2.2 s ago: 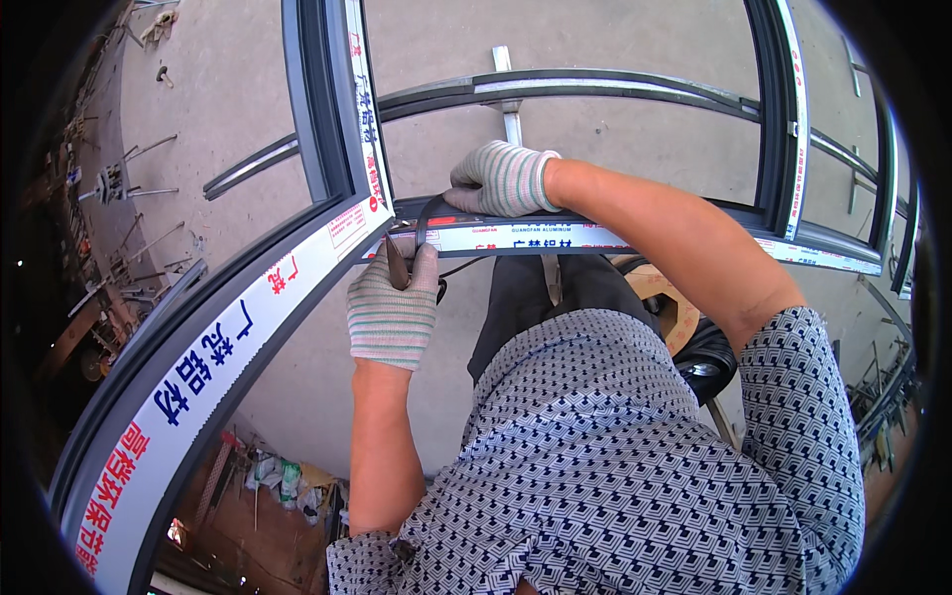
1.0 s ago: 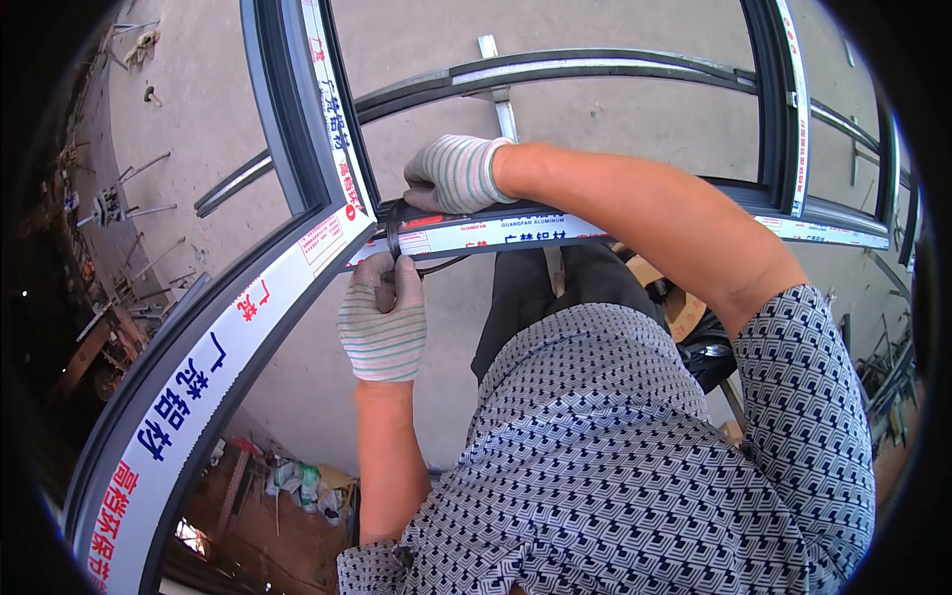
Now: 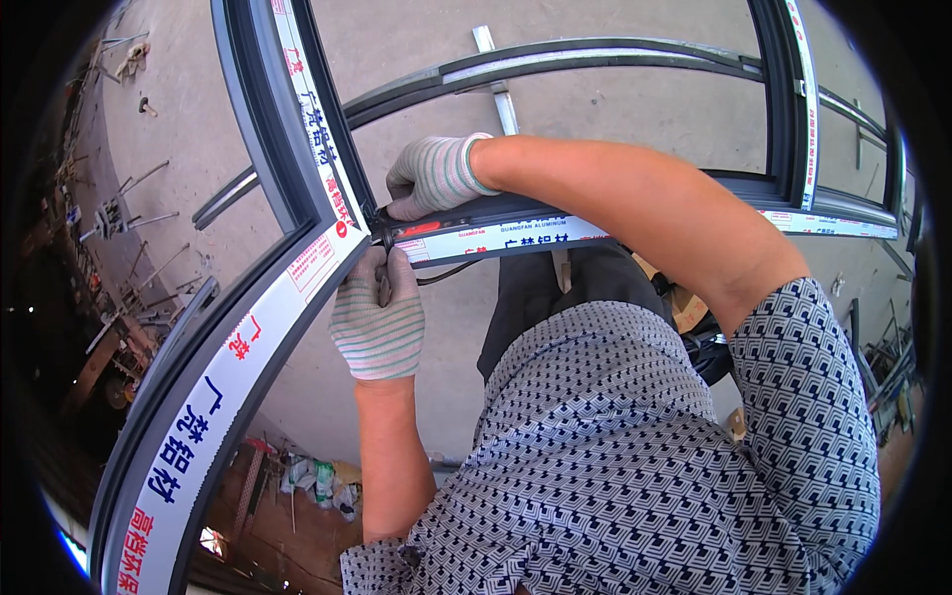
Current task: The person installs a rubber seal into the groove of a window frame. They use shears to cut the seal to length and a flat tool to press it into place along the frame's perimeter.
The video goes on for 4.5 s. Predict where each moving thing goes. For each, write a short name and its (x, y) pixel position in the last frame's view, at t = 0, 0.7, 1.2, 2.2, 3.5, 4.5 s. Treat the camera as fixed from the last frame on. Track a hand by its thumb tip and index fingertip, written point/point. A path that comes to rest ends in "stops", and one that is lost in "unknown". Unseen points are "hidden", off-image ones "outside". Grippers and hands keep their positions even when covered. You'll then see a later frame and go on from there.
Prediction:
left hand: (396, 256)/(387, 256) (405, 254)/(397, 258) (402, 250)/(405, 261) (392, 245)/(398, 255) stops
right hand: (397, 215)/(416, 206) (394, 215)/(407, 211) (385, 215)/(400, 210) (429, 205)/(444, 200) (413, 195)/(423, 188) (388, 212)/(374, 210)

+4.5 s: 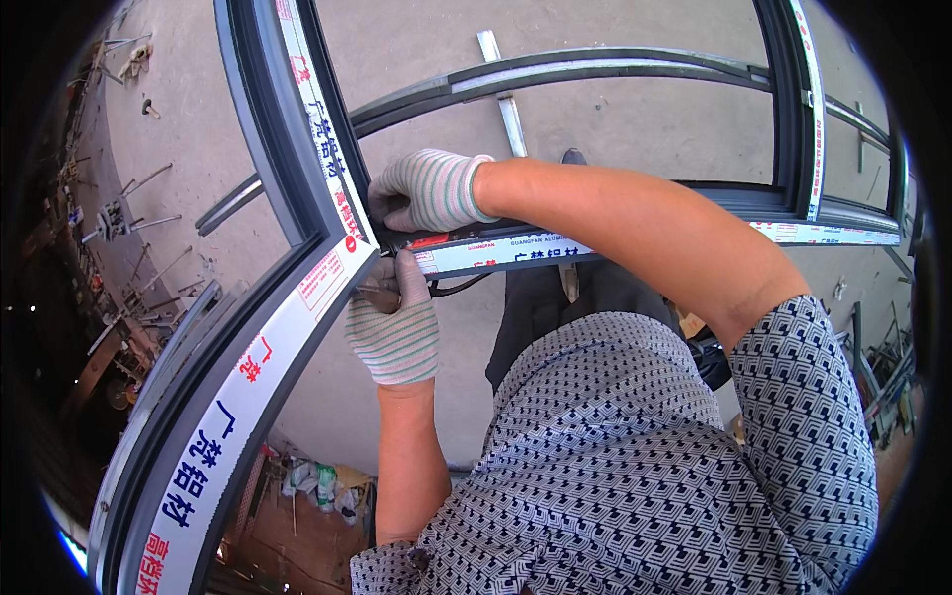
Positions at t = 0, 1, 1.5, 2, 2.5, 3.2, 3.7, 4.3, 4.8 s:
metal shears with black handles: (382, 299) (456, 295) (456, 291) (440, 280) (458, 272) (600, 259) (606, 193) (488, 185) (466, 186)
black rubber seal strip: (393, 242) (509, 251) (500, 245) (483, 224) (460, 210) (447, 215) (437, 221) (414, 257) (415, 260)
left hand: (406, 257)/(407, 267) (501, 265)/(486, 245) (508, 269)/(501, 265) (482, 252)/(480, 248) (458, 231)/(463, 225) (442, 234)/(443, 226) (428, 244)/(427, 237) (406, 271)/(403, 261) (411, 272)/(408, 259)
right hand: (396, 218)/(382, 215) (534, 237)/(526, 230) (523, 253)/(514, 242) (541, 320)/(536, 305) (510, 322)/(503, 273) (630, 292)/(644, 260) (661, 212)/(652, 176) (543, 174)/(523, 129) (520, 155)/(484, 126)

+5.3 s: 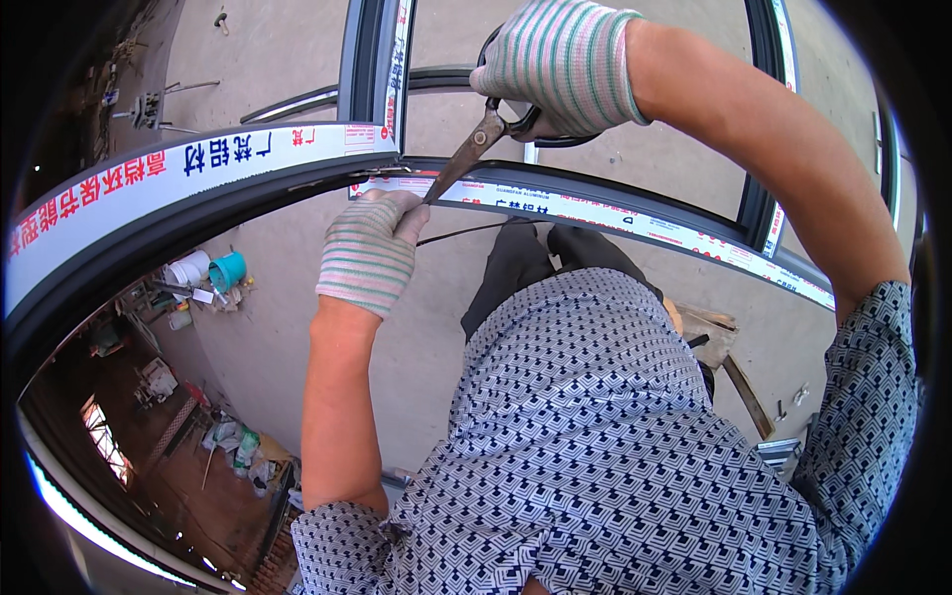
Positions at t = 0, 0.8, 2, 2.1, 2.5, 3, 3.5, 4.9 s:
metal shears with black handles: (485, 134) (487, 136) (481, 141) (479, 141) (482, 141) (486, 140) (498, 224) (464, 269)
black rubber seal strip: (424, 205) (414, 210) (411, 208) (410, 208) (412, 208) (416, 169) (416, 169) (431, 134)
left hand: (418, 214)/(411, 202) (409, 221)/(405, 206) (404, 214)/(396, 208) (404, 214)/(395, 208) (403, 215)/(395, 210) (399, 214)/(388, 212) (466, 245)/(468, 237) (451, 251)/(471, 261)
right hand: (546, 115)/(534, 92) (549, 126)/(533, 97) (533, 145)/(528, 103) (533, 146)/(528, 105) (535, 143)/(532, 106) (543, 134)/(537, 101) (534, 232)/(551, 203) (456, 136)/(462, 134)

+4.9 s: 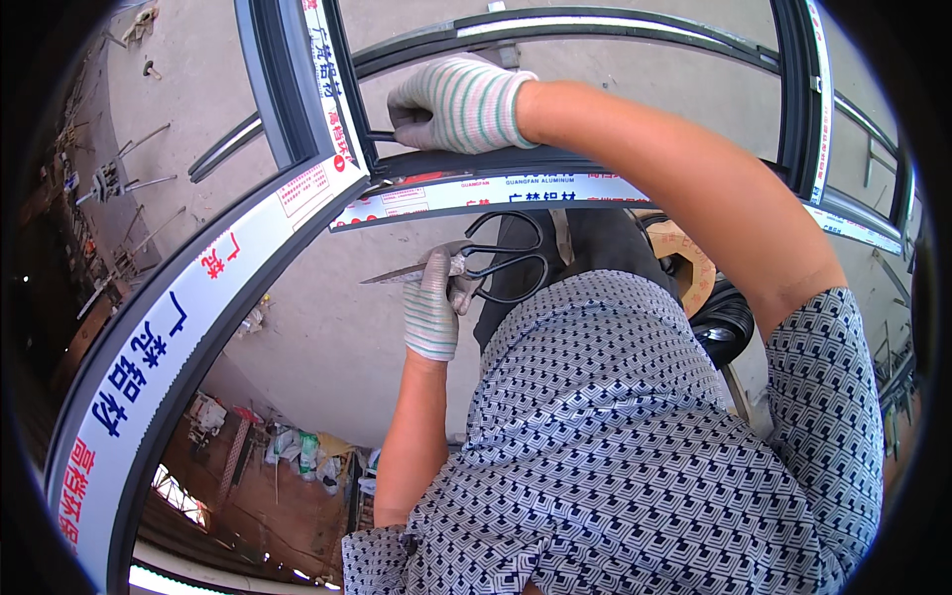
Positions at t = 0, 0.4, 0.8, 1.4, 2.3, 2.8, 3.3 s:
black rubber seal strip: (382, 137) (390, 159) (385, 173) (385, 177) (383, 177) (391, 171) (402, 169)
right hand: (408, 134)/(416, 127) (411, 150)/(415, 141) (396, 165)/(396, 148) (389, 172)/(403, 153) (391, 168)/(404, 154) (412, 163)/(430, 153) (439, 158)/(454, 150)

